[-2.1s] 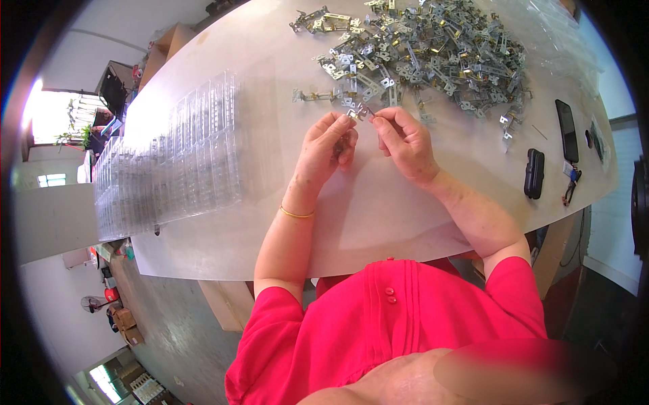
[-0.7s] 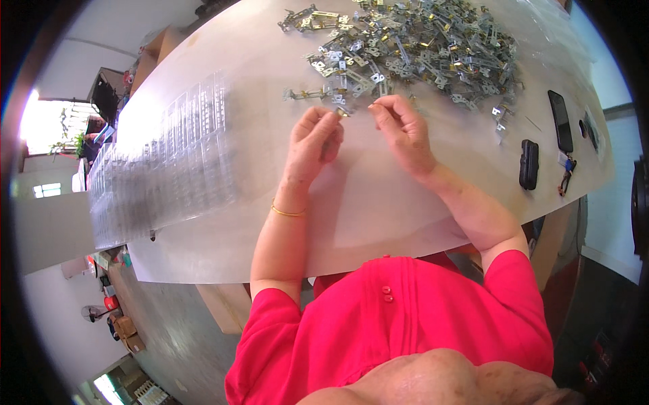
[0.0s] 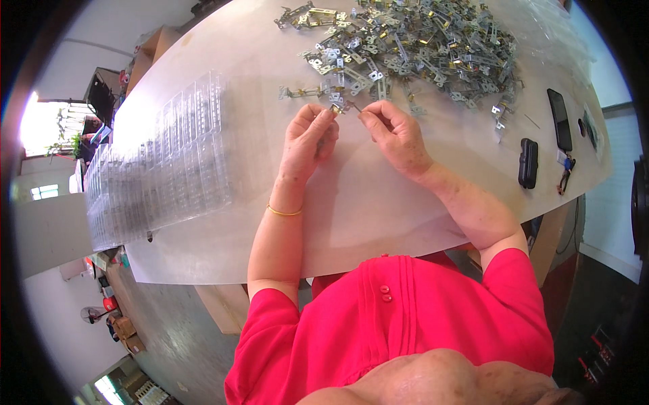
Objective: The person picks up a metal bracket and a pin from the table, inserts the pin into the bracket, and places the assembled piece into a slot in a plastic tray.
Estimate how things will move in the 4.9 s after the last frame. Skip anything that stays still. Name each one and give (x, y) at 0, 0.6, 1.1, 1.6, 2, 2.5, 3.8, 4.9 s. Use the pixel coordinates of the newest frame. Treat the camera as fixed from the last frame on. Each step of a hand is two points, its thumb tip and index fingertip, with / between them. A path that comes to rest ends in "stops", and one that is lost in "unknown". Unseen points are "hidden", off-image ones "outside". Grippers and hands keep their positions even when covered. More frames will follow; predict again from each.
metal bracket: (330, 123) (339, 122) (352, 142) (337, 129) (351, 108) (332, 130) (343, 131) (329, 130)
thin metal pin: (357, 108) (354, 109) (367, 109) (357, 119) (378, 91) (355, 115) (348, 118) (353, 112)
left hand: (325, 110)/(331, 117) (337, 117)/(338, 123) (351, 133)/(348, 141) (330, 114)/(342, 128) (335, 121)/(344, 96) (323, 111)/(337, 119) (346, 123)/(349, 132) (329, 112)/(340, 125)
right hand: (364, 118)/(364, 120) (366, 115)/(360, 115) (370, 114)/(364, 117) (364, 128)/(362, 126) (384, 102)/(376, 100) (361, 123)/(357, 122) stops

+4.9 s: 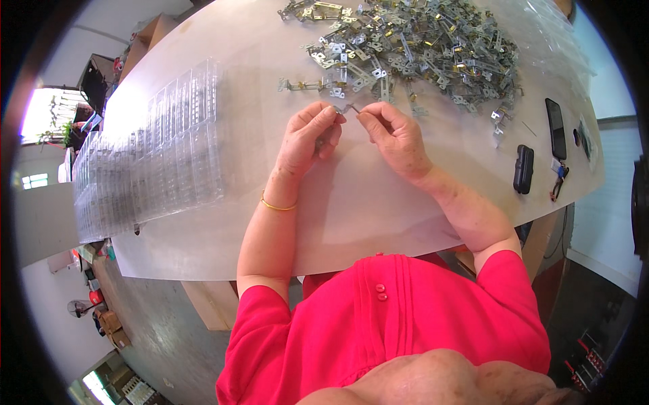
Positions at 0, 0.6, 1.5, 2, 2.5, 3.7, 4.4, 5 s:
metal bracket: (329, 126) (355, 126) (362, 110) (344, 104) (347, 115) (371, 114) (272, 66) (140, 184)
thin metal pin: (354, 108) (351, 114) (373, 93) (355, 111) (356, 116) (385, 89) (373, 108) (363, 116)
left hand: (330, 107)/(340, 121) (356, 129)/(354, 135) (343, 118)/(356, 114) (341, 117)/(344, 97) (354, 127)/(350, 98) (368, 127)/(366, 118) (269, 85)/(261, 83) (140, 187)/(140, 191)
right hand: (362, 119)/(361, 119) (367, 120)/(358, 117) (376, 104)/(373, 100) (365, 119)/(366, 115) (364, 126)/(365, 123) (394, 99)/(388, 93) (378, 116)/(372, 111) (368, 122)/(364, 121)

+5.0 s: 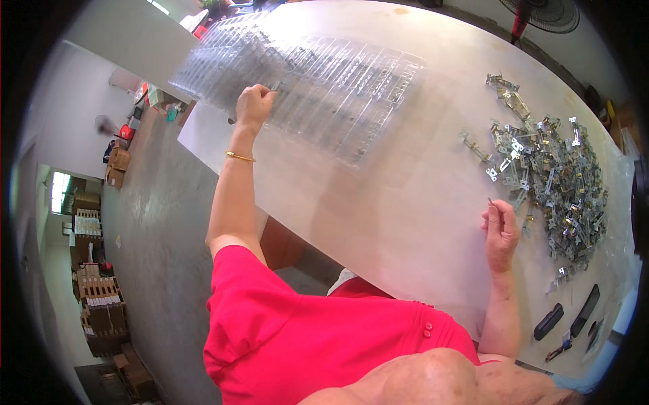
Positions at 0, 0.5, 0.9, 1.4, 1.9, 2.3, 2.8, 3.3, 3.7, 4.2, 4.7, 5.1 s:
metal bracket: (476, 149) (476, 149) (476, 149) (476, 149) (467, 151) (480, 154) (482, 159) (486, 158) (480, 147) (480, 147) (484, 155) (485, 163)
thin metal pin: (491, 201) (489, 200) (487, 202) (483, 200) (484, 196) (496, 181) (489, 157) (500, 153) stops
left hand: (273, 92)/(268, 94) (281, 98)/(275, 100) (280, 91)/(277, 91) (463, 138)/(467, 135) (460, 147)/(459, 146) (476, 159)/(471, 155) (473, 164)/(469, 154) (479, 167)/(480, 160) (474, 157)/(473, 152) (475, 158)/(473, 150) (476, 164)/(477, 152) (477, 172)/(485, 159)
right hand: (491, 209)/(489, 206) (491, 209)/(489, 205) (488, 209)/(488, 205) (484, 208)/(485, 205) (485, 205)/(487, 202) (496, 191)/(495, 188) (490, 162)/(490, 160) (501, 163)/(501, 161) stops

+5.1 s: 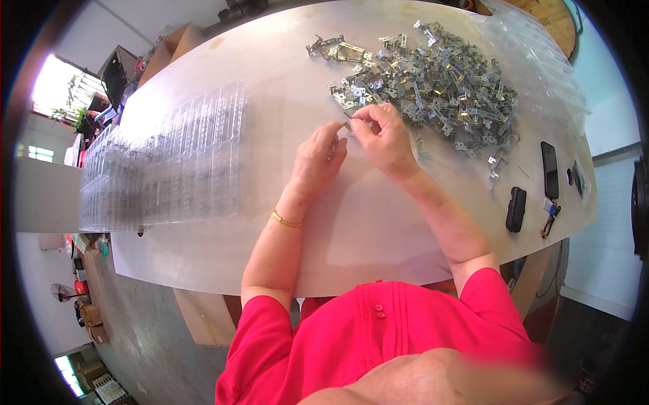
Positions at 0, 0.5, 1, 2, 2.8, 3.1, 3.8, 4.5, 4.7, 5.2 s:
metal bracket: (341, 129) (325, 121) (326, 121) (350, 137) (338, 140) (340, 114) (331, 140) (334, 143) (336, 145) (320, 144)
thin metal pin: (348, 115) (351, 107) (348, 115) (357, 121) (347, 120) (363, 103) (338, 121) (338, 127) (337, 130) (343, 115)
left hand: (342, 141)/(340, 125) (330, 131)/(329, 122) (330, 129)/(330, 120) (347, 145)/(351, 129) (329, 131)/(344, 128) (324, 126)/(329, 106) (318, 123)/(338, 130) (335, 131)/(342, 143) (340, 136)/(344, 147) (312, 123)/(329, 134)
right hand: (353, 122)/(356, 118) (358, 113)/(359, 114) (354, 122)/(355, 123) (360, 122)/(362, 128) (356, 125)/(357, 125) (370, 100)/(365, 105) (348, 127)/(349, 128) (345, 133)/(348, 124) (347, 134)/(348, 130) (351, 122)/(354, 122)

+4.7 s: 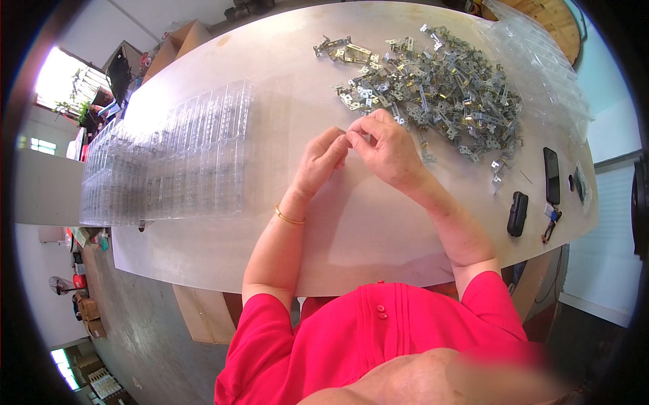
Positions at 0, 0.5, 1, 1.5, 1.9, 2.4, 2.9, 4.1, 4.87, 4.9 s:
metal bracket: (342, 146) (326, 144) (327, 146) (345, 148) (356, 141) (350, 141) (345, 123) (326, 112) (314, 123) (313, 125)
thin metal pin: (343, 131) (349, 116) (346, 124) (344, 129) (357, 113) (358, 115) (357, 109) (343, 129) (330, 142) (329, 143)
left hand: (345, 137)/(349, 148) (318, 123)/(334, 135) (319, 123)/(336, 136) (344, 137)/(351, 147) (365, 149)/(358, 155) (343, 135)/(354, 127) (341, 134)/(346, 115) (327, 129)/(328, 111) (313, 131)/(307, 121) (312, 131)/(305, 122)
right hand: (353, 135)/(354, 131) (357, 123)/(360, 123) (355, 128)/(356, 127) (361, 130)/(356, 132) (362, 118)/(359, 119) (363, 120)/(362, 120) (369, 115)/(369, 113) (355, 133)/(358, 133) (338, 149)/(338, 152) (337, 149)/(338, 152)

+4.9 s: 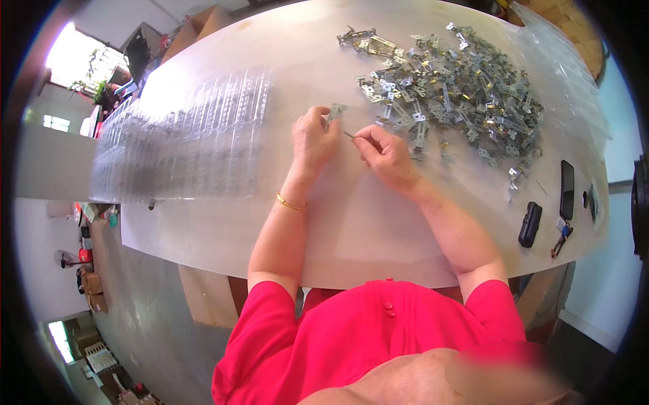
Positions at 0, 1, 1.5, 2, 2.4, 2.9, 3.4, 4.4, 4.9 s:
metal bracket: (334, 115) (228, 93) (178, 117) (188, 108) (189, 113) hidden hidden hidden hidden
thin metal pin: (349, 135) (360, 132) (364, 136) (365, 140) (364, 142) (364, 141) (363, 140) (345, 150) (336, 160)
left hand: (332, 121)/(326, 111) (226, 102)/(222, 97) (180, 121)/(178, 122) (186, 114)/(187, 113) (190, 115)/(190, 115) (170, 124)/(171, 125) (177, 127)/(177, 127) (204, 81)/(200, 73) (335, 47)/(335, 44)
right hand: (357, 141)/(357, 144) (366, 137)/(366, 142) (370, 143)/(371, 146) (372, 147)/(371, 148) (371, 148)/(371, 149) (370, 147)/(370, 148) (370, 148)/(370, 149) (355, 154)/(356, 151) (347, 164)/(349, 161)

